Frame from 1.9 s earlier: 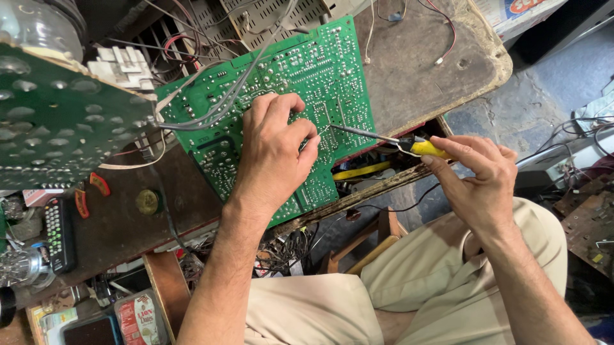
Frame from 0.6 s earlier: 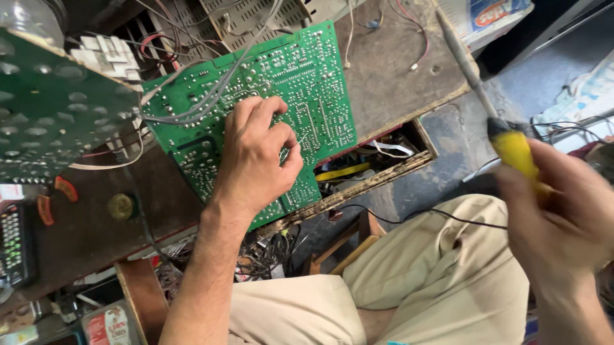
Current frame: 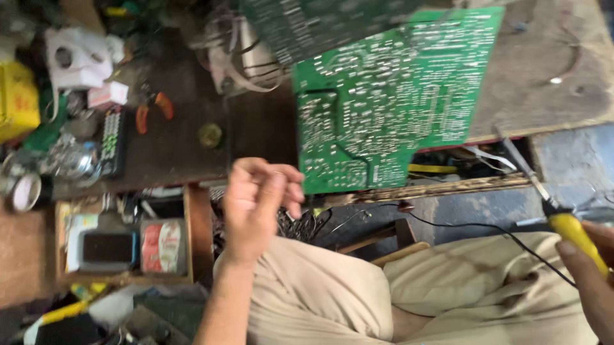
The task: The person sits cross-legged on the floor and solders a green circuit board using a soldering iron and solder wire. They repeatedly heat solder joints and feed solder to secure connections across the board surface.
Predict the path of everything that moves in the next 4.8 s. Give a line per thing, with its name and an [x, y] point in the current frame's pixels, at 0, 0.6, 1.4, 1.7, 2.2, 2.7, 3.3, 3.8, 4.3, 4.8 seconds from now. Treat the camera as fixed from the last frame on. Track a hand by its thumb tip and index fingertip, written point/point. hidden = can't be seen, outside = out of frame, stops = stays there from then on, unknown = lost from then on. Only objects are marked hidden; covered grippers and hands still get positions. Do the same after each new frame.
yellow-handled soldering iron: [556, 213] [232, 152] [509, 197] [495, 187] [477, 184] [473, 181] [473, 185] [597, 194] [489, 189] [477, 184]
small coil of solder wire: hidden hidden [358, 160] [392, 129] [387, 131] stops
left hand: [277, 174]/[274, 168] [142, 231]/[150, 226] [378, 156]/[365, 153] [408, 122]/[402, 117] [401, 126]/[396, 118] stops
right hand: [557, 242]/[571, 227] [240, 165]/[243, 150] [516, 221]/[536, 208] [502, 209]/[518, 193] [485, 204]/[500, 187] [481, 201]/[494, 184] [481, 205]/[493, 188] [592, 216]/outside [497, 212]/[513, 196] [485, 205]/[499, 188]

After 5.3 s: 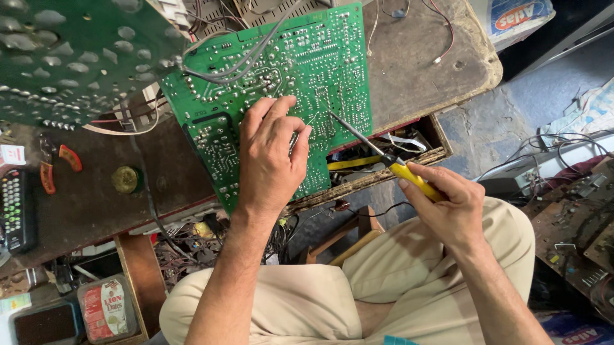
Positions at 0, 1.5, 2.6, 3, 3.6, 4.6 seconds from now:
yellow-handled soldering iron: [394, 165] [390, 168] [388, 169] [410, 168] [392, 176] [447, 175]
right hand: [405, 183]/[412, 164] [401, 186]/[407, 167] [398, 188]/[406, 169] [416, 188]/[428, 174] [403, 197]/[412, 180] [438, 201]/[455, 185]

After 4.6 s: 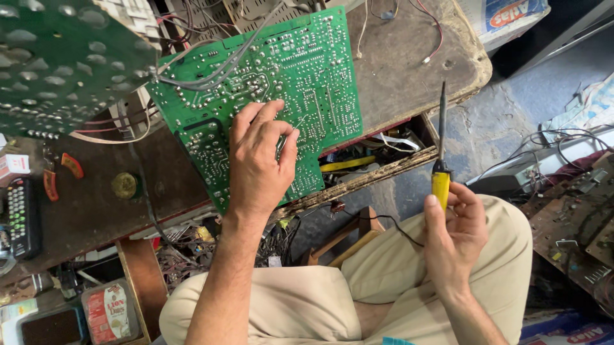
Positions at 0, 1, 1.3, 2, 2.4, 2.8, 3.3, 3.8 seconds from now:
yellow-handled soldering iron: [440, 173] [387, 167] [381, 169] [380, 171] [461, 162] [385, 187] hidden hidden
right hand: [432, 200]/[449, 184] [397, 187]/[405, 167] [391, 191]/[399, 171] [392, 194]/[400, 175] [446, 183]/[460, 170] [368, 195]/[390, 178] [317, 155]/[323, 144] [331, 184]/[339, 178]

